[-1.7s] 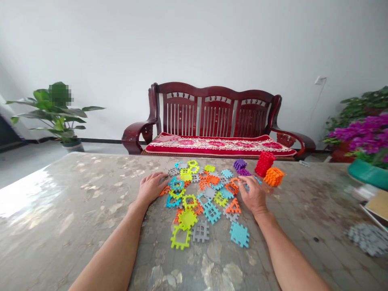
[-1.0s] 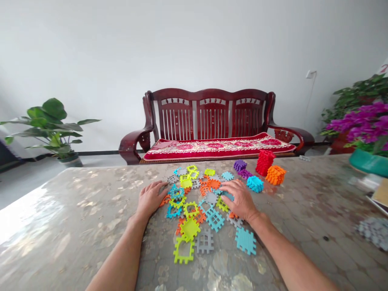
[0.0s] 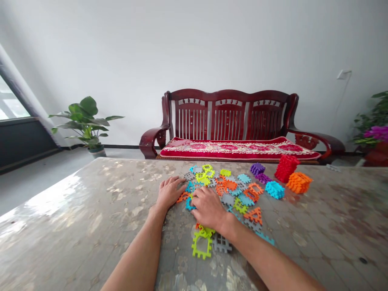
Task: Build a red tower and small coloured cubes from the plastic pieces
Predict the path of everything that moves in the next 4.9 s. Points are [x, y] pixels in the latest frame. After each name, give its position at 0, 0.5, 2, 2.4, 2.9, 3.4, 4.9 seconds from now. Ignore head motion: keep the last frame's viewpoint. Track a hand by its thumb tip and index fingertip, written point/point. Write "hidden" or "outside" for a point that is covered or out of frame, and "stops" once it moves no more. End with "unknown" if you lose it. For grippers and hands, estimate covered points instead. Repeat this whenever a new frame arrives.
blue square frame piece: [190, 204] [238, 189] [274, 186] stops
pile of multicoloured plastic pieces: [219, 205] [219, 205] [219, 205] [222, 204] [221, 200] [220, 202] [226, 210]
left hand: [185, 186]/[185, 180] [184, 185]/[185, 180] [187, 184]/[185, 177] [193, 182]/[189, 175] [198, 166]/[195, 162] [208, 175]/[209, 165] [216, 251]/[227, 204]
right hand: [192, 212]/[192, 209] [242, 184]/[237, 183] [270, 184]/[272, 177] [239, 185]/[238, 181] [229, 168]/[229, 163] [214, 174]/[212, 164] [248, 211]/[247, 193]

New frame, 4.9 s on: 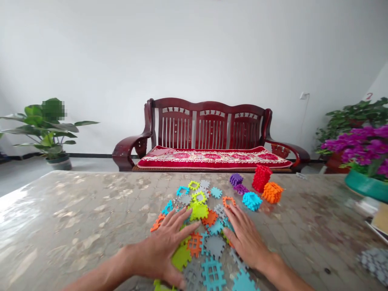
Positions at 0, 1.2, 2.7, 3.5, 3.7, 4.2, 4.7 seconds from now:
pile of multicoloured plastic pieces: [200, 230] [197, 223] [200, 225] stops
left hand: [183, 287]/[201, 224] [174, 197]/[172, 189] [158, 212]/[159, 201] [160, 209]/[161, 199] [160, 208]/[162, 199] [159, 207]/[162, 198] [156, 206]/[159, 197]
right hand: [225, 229]/[225, 208] [218, 206]/[217, 196] [233, 200]/[227, 200] [223, 203]/[217, 198] [201, 198]/[195, 192] [189, 199]/[189, 205] [182, 191]/[181, 192]

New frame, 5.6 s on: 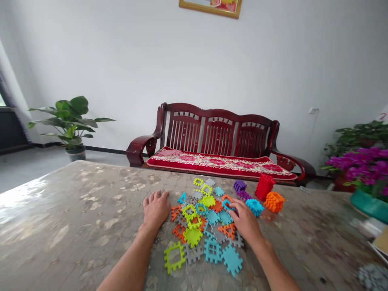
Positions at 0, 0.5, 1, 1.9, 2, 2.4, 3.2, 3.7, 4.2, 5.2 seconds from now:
blue square frame piece: [229, 206] [228, 205] [254, 197] [256, 202] stops
right hand: [231, 211]/[229, 208] [230, 211]/[230, 202] [251, 202]/[257, 196] [256, 206]/[265, 200] [256, 205]/[265, 199] [251, 206]/[263, 197] [253, 208]/[265, 200] [254, 214]/[264, 202] [252, 211]/[264, 201] [254, 207]/[265, 200]

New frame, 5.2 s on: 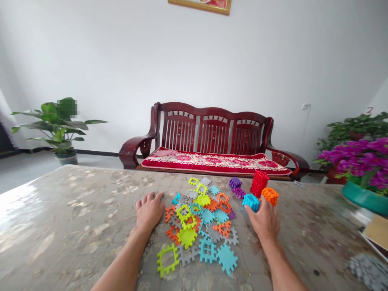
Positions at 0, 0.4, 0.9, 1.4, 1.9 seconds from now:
blue piece with round hole: [196, 209] [196, 209] [196, 210] [218, 202] [220, 202]
right hand: [249, 204]/[261, 197] [230, 205]/[227, 202] [200, 217]/[194, 213] [224, 199]/[220, 199] [226, 204]/[226, 198]

